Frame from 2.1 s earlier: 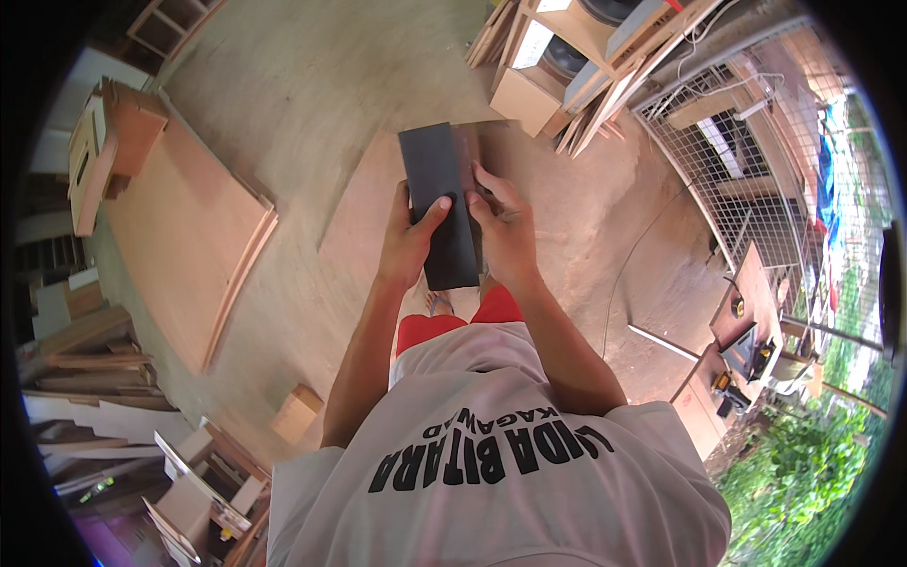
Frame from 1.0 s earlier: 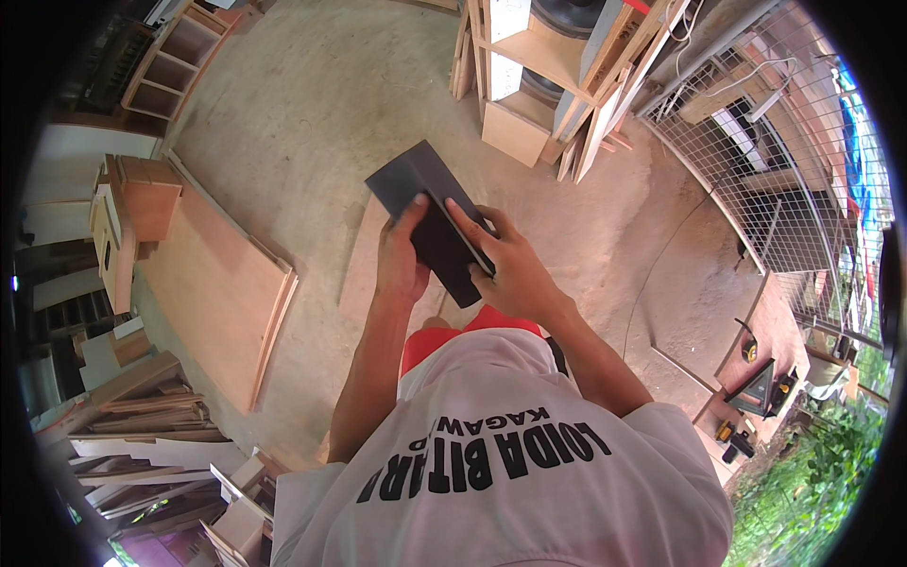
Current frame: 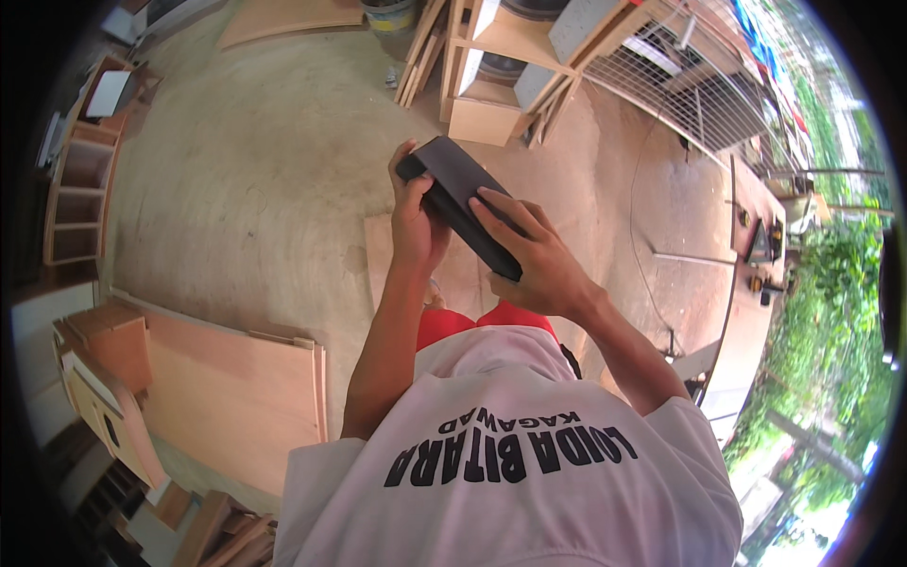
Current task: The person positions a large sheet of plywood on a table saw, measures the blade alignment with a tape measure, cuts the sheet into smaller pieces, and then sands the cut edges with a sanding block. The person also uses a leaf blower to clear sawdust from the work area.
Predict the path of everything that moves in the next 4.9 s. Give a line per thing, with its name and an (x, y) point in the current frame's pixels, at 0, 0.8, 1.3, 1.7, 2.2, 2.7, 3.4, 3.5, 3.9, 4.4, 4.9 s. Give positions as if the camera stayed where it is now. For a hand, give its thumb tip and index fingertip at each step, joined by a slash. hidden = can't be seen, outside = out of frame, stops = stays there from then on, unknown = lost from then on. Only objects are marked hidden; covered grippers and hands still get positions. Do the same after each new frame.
black sandpaper sanding block: (462, 206) (504, 396) (478, 471) (462, 476) (395, 449) (406, 444) (372, 408) (377, 407) (393, 433) (422, 468) (455, 481)
left hand: (427, 175)/(417, 140) (510, 360)/(535, 334) (469, 457)/(513, 441) (461, 480)/(490, 432) (398, 458)/(401, 403) (421, 390)/(438, 350) (384, 349)/(415, 347) (388, 347)/(419, 340) (406, 378)/(432, 368) (436, 416)/(451, 381) (460, 458)/(491, 419)
right hand: (501, 275)/(474, 210) (546, 414)/(517, 394) (495, 495)/(507, 466) (431, 512)/(476, 469) (395, 484)/(389, 432) (382, 502)/(416, 470) (371, 464)/(370, 449) (374, 466)/(370, 452) (379, 479)/(384, 467) (382, 506)/(410, 505) (422, 504)/(447, 501)

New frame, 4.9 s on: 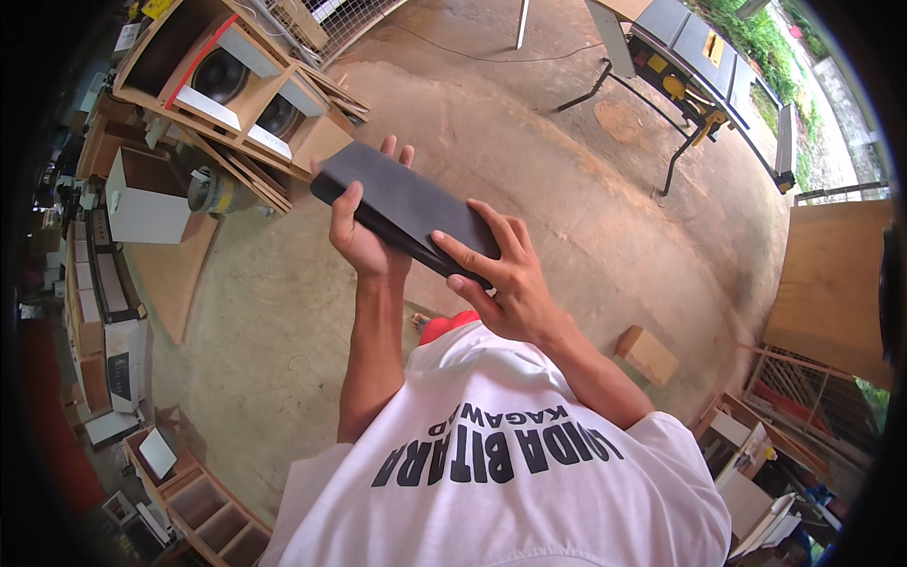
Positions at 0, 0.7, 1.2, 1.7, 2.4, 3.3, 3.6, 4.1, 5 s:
black sandpaper sanding block: (408, 213) (427, 271) (505, 294) (509, 295) (555, 288) (633, 453) (634, 433) (653, 420) (653, 373)
plywood sheet: (432, 291) (432, 291) (432, 291) (442, 274) (438, 262) (441, 261) (442, 259) (440, 251) (426, 224)
left hand: (347, 181)/(341, 147) (418, 238)/(404, 227) (388, 262)/(371, 260) (370, 243)/(350, 247) (438, 249)/(434, 242) (431, 260)/(441, 244) (433, 259)/(439, 241) (449, 237)/(455, 222) (443, 170)/(440, 162)
right hand: (451, 284)/(437, 238) (407, 289)/(418, 225) (495, 291)/(512, 284) (501, 289)/(512, 293) (546, 281)/(549, 280) (611, 462)/(620, 458) (622, 429)/(633, 424) (638, 431)/(642, 427) (638, 355)/(657, 353)

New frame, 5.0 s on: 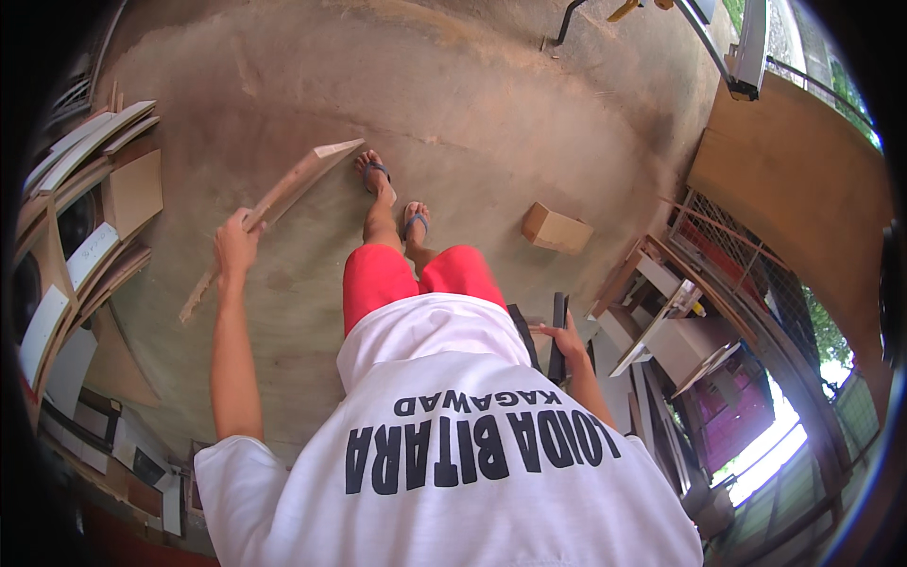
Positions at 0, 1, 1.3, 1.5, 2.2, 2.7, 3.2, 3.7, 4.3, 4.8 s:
black sandpaper sanding block: (558, 337) (518, 297) (511, 249) (499, 227) (510, 257) (568, 209) outside outside outside hidden
plywood sheet: (276, 206) (248, 137) hidden hidden hidden hidden hidden hidden hidden hidden
left hand: (259, 225)/(250, 212) (151, 207)/(160, 143) unknown
right hand: (541, 327)/(563, 304) (500, 294)/(526, 272) (501, 238)/(525, 222) (490, 216)/(510, 202) (495, 245)/(527, 253) (595, 187)/(576, 183) outside outside unknown

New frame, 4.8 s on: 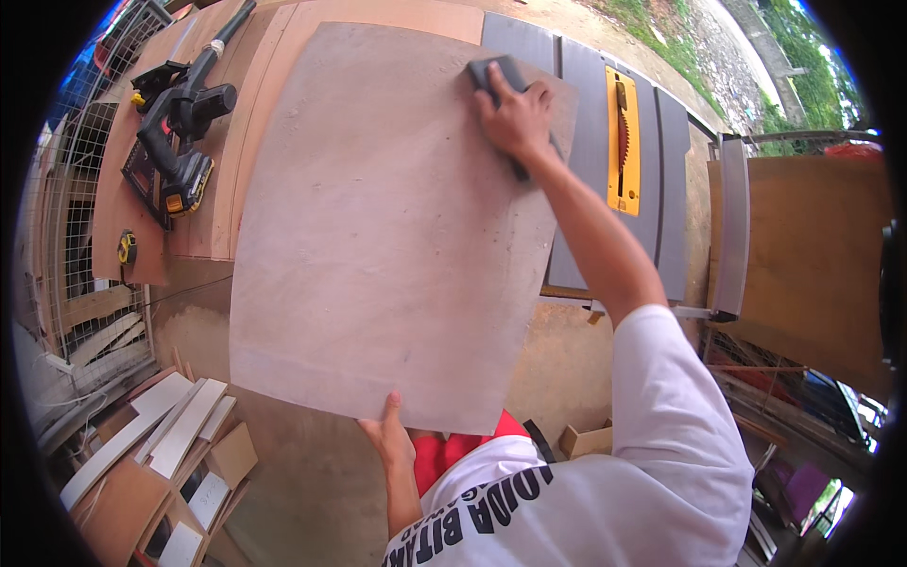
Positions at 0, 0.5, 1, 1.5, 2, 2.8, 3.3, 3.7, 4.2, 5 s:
black sandpaper sanding block: (510, 113) (531, 99) (513, 82) (471, 126) (459, 203) (490, 123) (523, 178) (525, 183) (524, 101) (556, 109)
left hand: (397, 394)/(368, 386) (398, 393)/(366, 385) (391, 397)/(360, 395) (393, 401)/(360, 407) (393, 408)/(357, 412) (387, 407)/(355, 417) (387, 399)/(351, 425) (388, 393)/(350, 419) (395, 394)/(355, 415) (387, 396)/(350, 411)
right hand: (490, 97)/(502, 68) (501, 87)/(514, 59) (476, 84)/(483, 53) (447, 134)/(437, 99) (433, 204)/(409, 169) (469, 111)/(470, 76) (490, 158)/(493, 122) (496, 153)/(505, 118) (495, 82)/(500, 55) (537, 90)/(549, 68)

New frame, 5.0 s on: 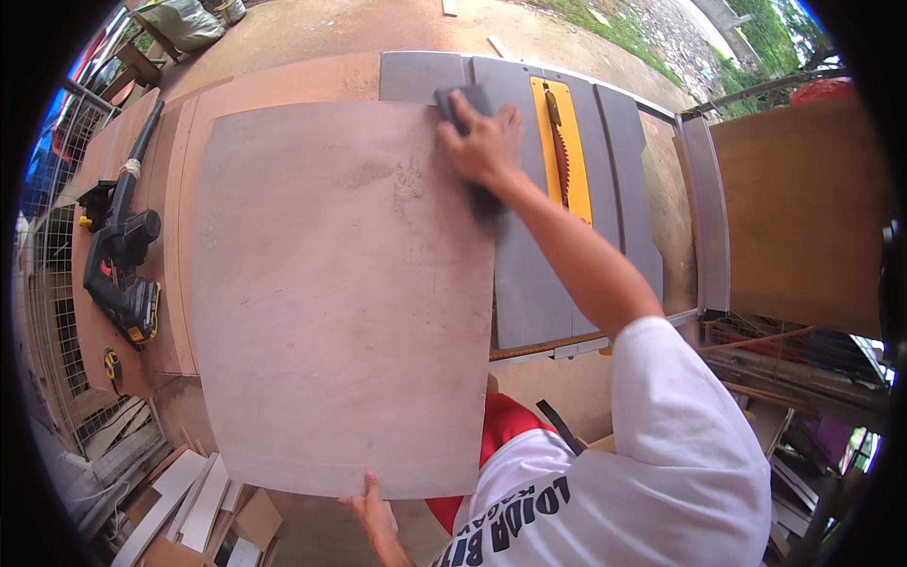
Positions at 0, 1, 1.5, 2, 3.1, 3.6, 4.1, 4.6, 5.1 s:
black sandpaper sanding block: (472, 149) (475, 120) (469, 261) (476, 338) (496, 391) (464, 346) (407, 198) (392, 338) (380, 332)
plywood sheet: (347, 291) (339, 293) (349, 296) (354, 299) (361, 329) (355, 328) (357, 329) (332, 299) (336, 268)
left hand: (369, 471)/(343, 484) (355, 471)/(335, 484) (396, 441)/(403, 429) (402, 449)/(405, 436) (409, 452)/(413, 440) (409, 445)/(416, 434) (416, 442)/(423, 431) (405, 446)/(407, 437) (404, 440)/(411, 430)
right hand: (445, 135)/(455, 103) (443, 107)/(454, 75) (444, 251)/(448, 207) (452, 328)/(444, 290) (476, 378)/(476, 343) (449, 344)/(428, 314) (352, 218)/(336, 186) (359, 332)/(338, 295) (348, 342)/(322, 309)

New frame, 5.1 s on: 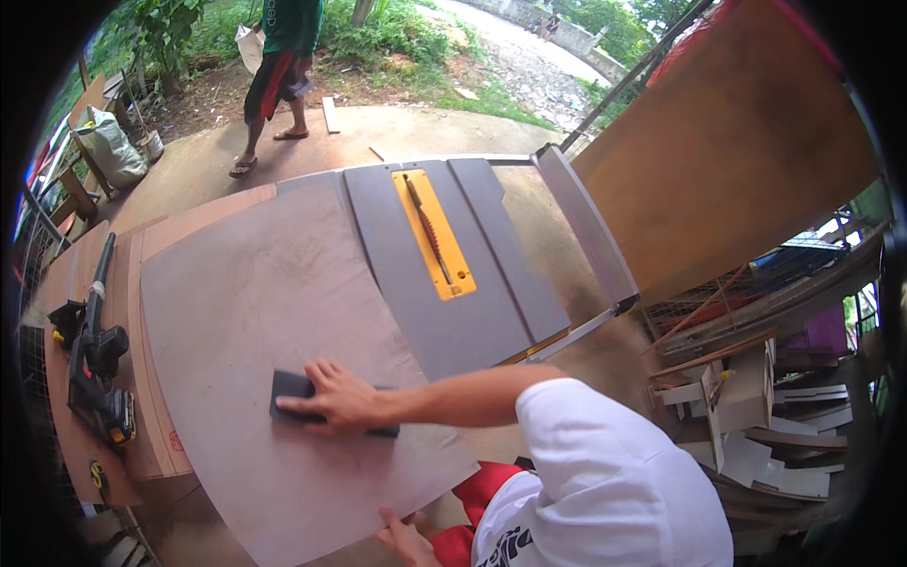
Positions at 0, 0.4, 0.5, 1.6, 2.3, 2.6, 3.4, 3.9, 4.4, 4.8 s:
black sandpaper sanding block: (329, 403) (313, 438) (294, 408) (338, 422) (257, 284) (311, 441) (242, 420) (210, 383) (265, 427) (269, 473)
plywood sheet: (283, 361) (291, 391) (287, 397) (293, 395) (296, 378) (281, 394) (287, 396) (302, 404) (287, 426) (266, 383)
left hand: (379, 504)/(385, 498) (392, 502)/(398, 499) (393, 501)/(402, 501) (391, 503)/(402, 506) (399, 496)/(413, 510) (394, 499)/(396, 501) (395, 494)/(394, 495) (401, 483)/(398, 491) (389, 498)/(391, 503) (393, 495)/(392, 496)
right hand: (304, 416)/(277, 389) (279, 426)/(249, 408) (273, 407)/(245, 385) (310, 421)/(280, 404) (227, 296)/(218, 268) (300, 444)/(268, 442) (219, 416)/(194, 401) (205, 411)/(186, 385) (222, 425)/(203, 398) (252, 470)/(222, 453)

